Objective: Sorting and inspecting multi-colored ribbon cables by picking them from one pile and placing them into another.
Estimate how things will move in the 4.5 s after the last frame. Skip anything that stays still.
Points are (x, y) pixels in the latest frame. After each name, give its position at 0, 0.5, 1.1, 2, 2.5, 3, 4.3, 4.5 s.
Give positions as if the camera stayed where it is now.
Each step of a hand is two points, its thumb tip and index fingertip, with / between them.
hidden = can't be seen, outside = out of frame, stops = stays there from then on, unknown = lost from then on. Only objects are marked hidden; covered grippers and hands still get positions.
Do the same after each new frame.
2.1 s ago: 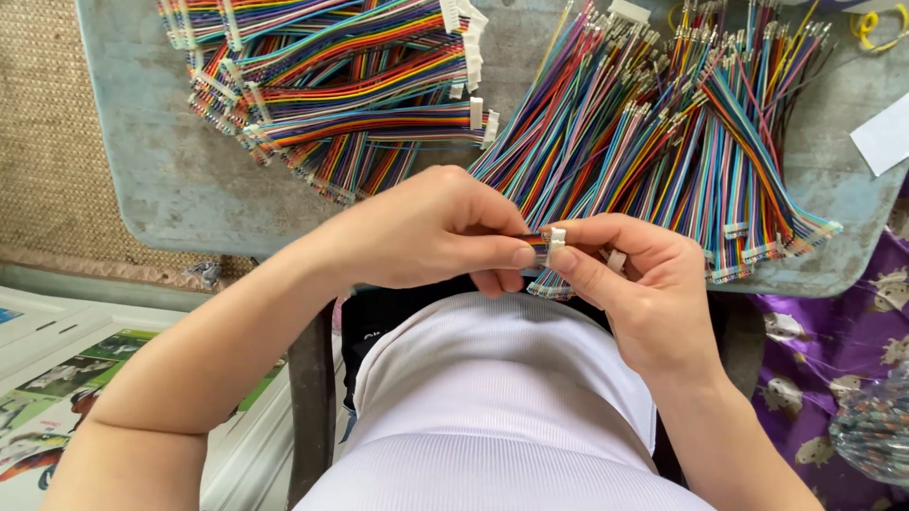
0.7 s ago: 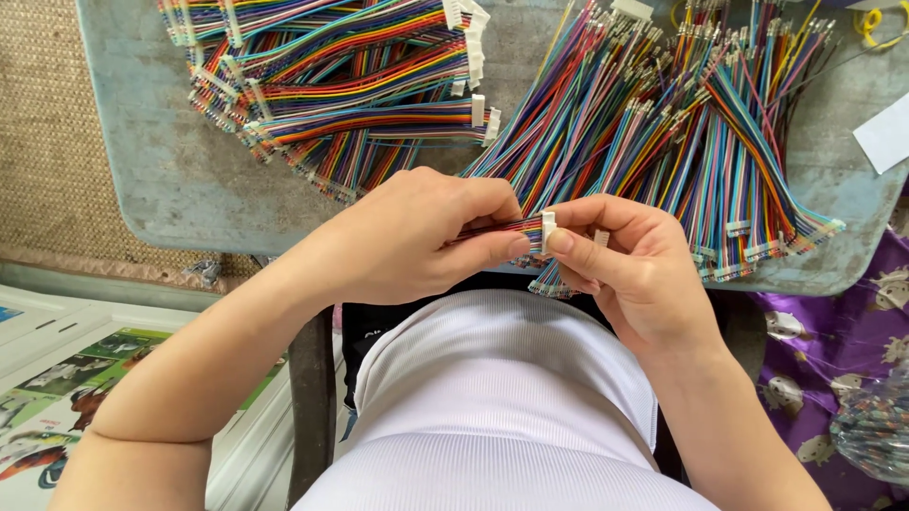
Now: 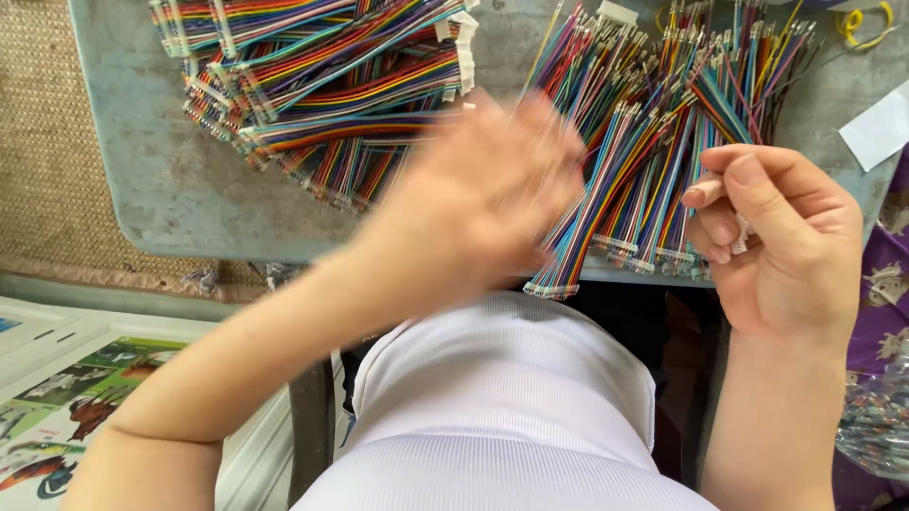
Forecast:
rainbow ribbon cable: hidden (586, 201) (630, 208) (536, 193) (518, 274) (580, 225) (560, 209) (553, 222)
left hand: (539, 256)/(569, 184) (562, 285)/(568, 273) (593, 277)/(637, 266) (555, 107)/(593, 103) (591, 235)/(580, 252) (575, 232)/(589, 241) (556, 223)/(568, 229) (546, 237)/(556, 245)
right hand: (740, 164)/(714, 159) (595, 287)/(579, 286) (609, 335)/(582, 338) (539, 311)/(516, 295) (628, 201)/(589, 203) (618, 192)/(578, 211) (648, 197)/(582, 168) (607, 234)/(583, 169)

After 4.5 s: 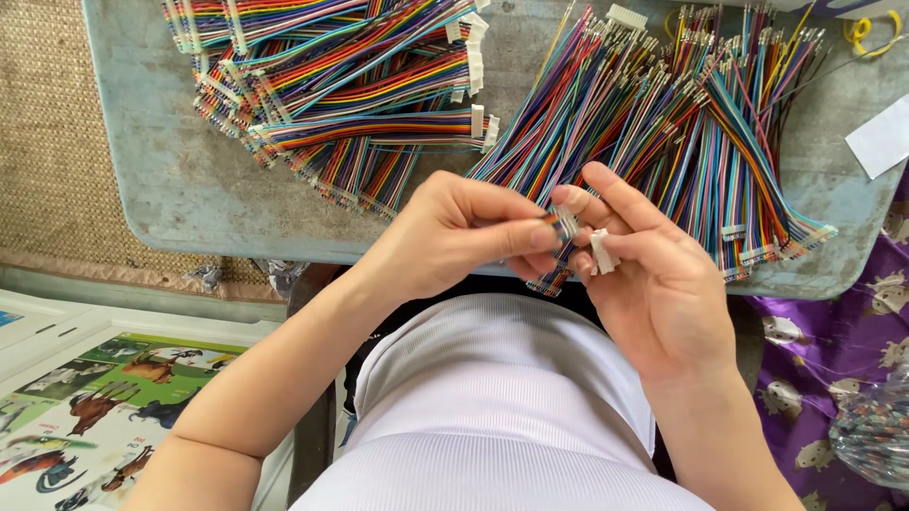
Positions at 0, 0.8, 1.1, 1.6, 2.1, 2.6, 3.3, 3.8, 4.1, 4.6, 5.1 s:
rainbow ribbon cable: (557, 224) (552, 271) (551, 286) (549, 274) (546, 275) (472, 285) (467, 284) (467, 288) (475, 286) (544, 265) (538, 260)
white connector housing: (602, 251) (574, 276) (584, 262) (573, 265) (570, 269) (570, 274) (566, 269) (570, 275) (573, 273) (568, 262) (559, 260)
left hand: (550, 238)/(559, 247) (544, 282)/(558, 286) (541, 293)/(551, 297) (546, 286)/(546, 298) (542, 282)/(534, 300) (544, 284)/(538, 303) (540, 285)/(532, 302) (544, 291)/(531, 307) (548, 288)/(535, 303) (546, 280)/(534, 295) (542, 277)/(524, 292)
right hand: (610, 236)/(586, 172) (570, 282)/(550, 240) (594, 260)/(596, 255) (581, 281)/(563, 258) (579, 282)/(559, 251) (583, 288)/(562, 260) (575, 282)/(555, 248) (583, 287)/(561, 256) (584, 283)/(565, 250) (576, 272)/(564, 247) (559, 274)/(562, 255)

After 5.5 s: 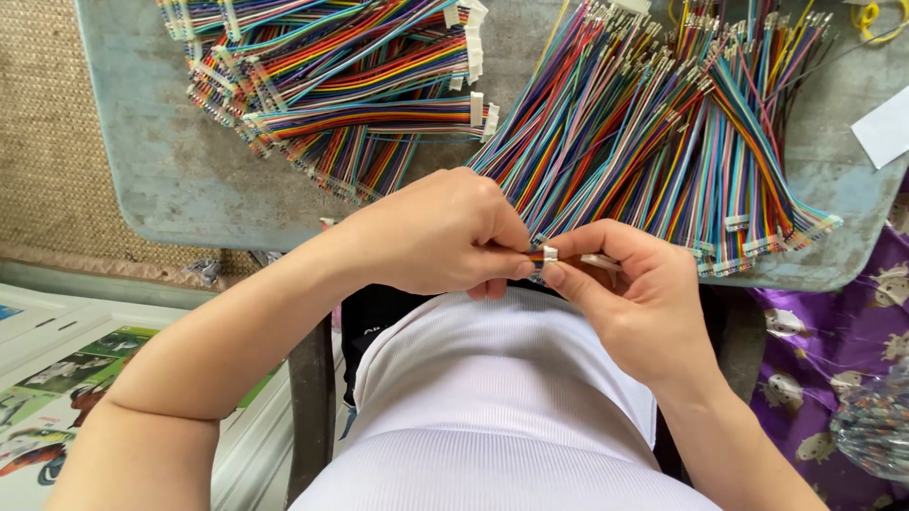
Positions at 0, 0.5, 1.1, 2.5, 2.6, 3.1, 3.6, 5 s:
rainbow ribbon cable: (528, 260) (509, 229) (458, 222) (463, 205) (461, 205) (403, 21) (384, 16) (384, 16)
rainbow ribbon cable: hidden hidden hidden hidden hidden hidden (553, 148) (670, 161)
white connector housing: (550, 258) (562, 224) (561, 218) (579, 210) (577, 210) outside outside outside
left hand: (528, 265)/(484, 288) (535, 239)/(497, 244) (544, 236)/(539, 212) (547, 239)/(544, 227) (551, 234)/(546, 223) (458, 33)/(450, 7) (576, 243)/(525, 183) (634, 303)/(664, 282)
right hand: (545, 271)/(552, 255) (561, 235)/(562, 222) (567, 226)/(561, 215) (585, 219)/(571, 196) (583, 220)/(570, 198) (702, 167)/(667, 156) (603, 259)/(596, 222) (611, 308)/(598, 303)

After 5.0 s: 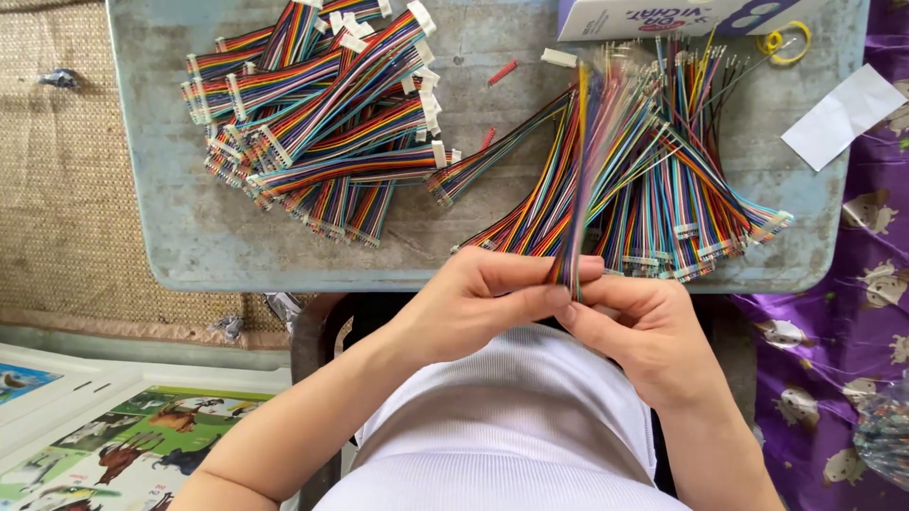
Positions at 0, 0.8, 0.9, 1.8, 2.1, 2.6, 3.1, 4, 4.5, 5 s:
rainbow ribbon cable: (584, 177) (530, 166) (528, 166) (496, 285) (495, 282) (492, 291) (484, 289) (476, 292) (477, 292) (509, 252)
left hand: (561, 296)/(592, 279) (555, 256)/(577, 251) (549, 246)/(574, 248) (555, 250)/(521, 277) (548, 249)/(552, 258) (543, 255)/(546, 267) (536, 250)/(545, 258) (525, 249)/(535, 258) (524, 250)/(536, 269) (496, 262)/(513, 268)
right hand: (562, 311)/(552, 309) (545, 279)/(579, 316) (543, 287)/(578, 320) (583, 211)/(549, 211) (578, 198)/(554, 218) (568, 208)/(572, 240) (566, 208)/(563, 248) (572, 211)/(519, 242) (545, 222)/(518, 221) (545, 246)/(536, 191)

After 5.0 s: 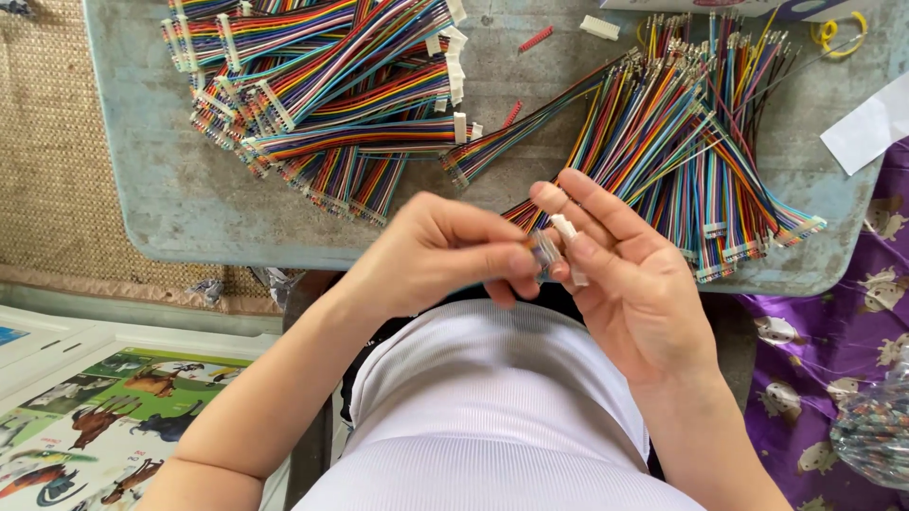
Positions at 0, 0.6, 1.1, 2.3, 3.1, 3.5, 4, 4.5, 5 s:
rainbow ribbon cable: (540, 248) (543, 289) (459, 290) (531, 262) (518, 274) (518, 273) (514, 277) (497, 263) (501, 262)
white connector housing: (564, 229) (544, 271) (552, 276) (546, 258) (535, 274) (535, 269) (530, 275) (525, 263) (521, 259)
left hand: (527, 259)/(542, 265) (533, 297)/(545, 299) (527, 290)/(520, 304) (532, 275)/(511, 298) (514, 278)/(480, 299) (522, 276)/(504, 302) (521, 281)/(492, 301) (503, 271)/(479, 289) (507, 267)/(498, 294)
right hand: (578, 243)/(567, 180) (556, 272)/(532, 246) (565, 283)/(539, 253) (546, 269)/(548, 253) (545, 283)/(542, 269) (543, 276)/(543, 263) (531, 285)/(537, 269) (527, 272)/(531, 258) (523, 269)/(523, 251)

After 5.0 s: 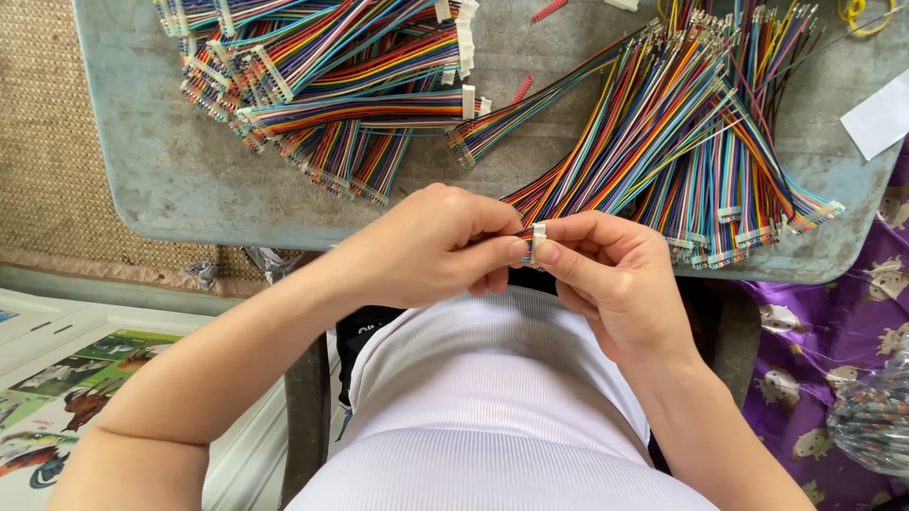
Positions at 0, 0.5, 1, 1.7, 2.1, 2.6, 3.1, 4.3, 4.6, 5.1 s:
rainbow ribbon cable: (514, 241) (506, 232) (369, 74) stops
rainbow ribbon cable: (535, 99) (535, 99) (560, 83) (594, 90) (521, 102) (497, 140) (500, 276) (489, 257) (539, 203) (549, 251)
white connector housing: (538, 237) (537, 233) outside outside outside outside outside hidden hidden hidden
left hand: (518, 248)/(509, 275) (508, 230)/(503, 234) (530, 91)/(521, 83) (566, 160)/(567, 138) (564, 200)/(585, 192) (493, 84)/(524, 88) (582, 233)/(541, 259) (556, 217)/(562, 225) (536, 216)/(550, 222) (539, 262)/(554, 271)
right hand: (533, 251)/(533, 233) (535, 242)/(531, 218) (567, 195)/(562, 133) (530, 250)/(509, 244) (532, 243)/(532, 273) (527, 272)/(507, 278) (595, 183)/(559, 184) (604, 179)/(546, 186) (594, 222)/(581, 141) (571, 259)/(546, 220)

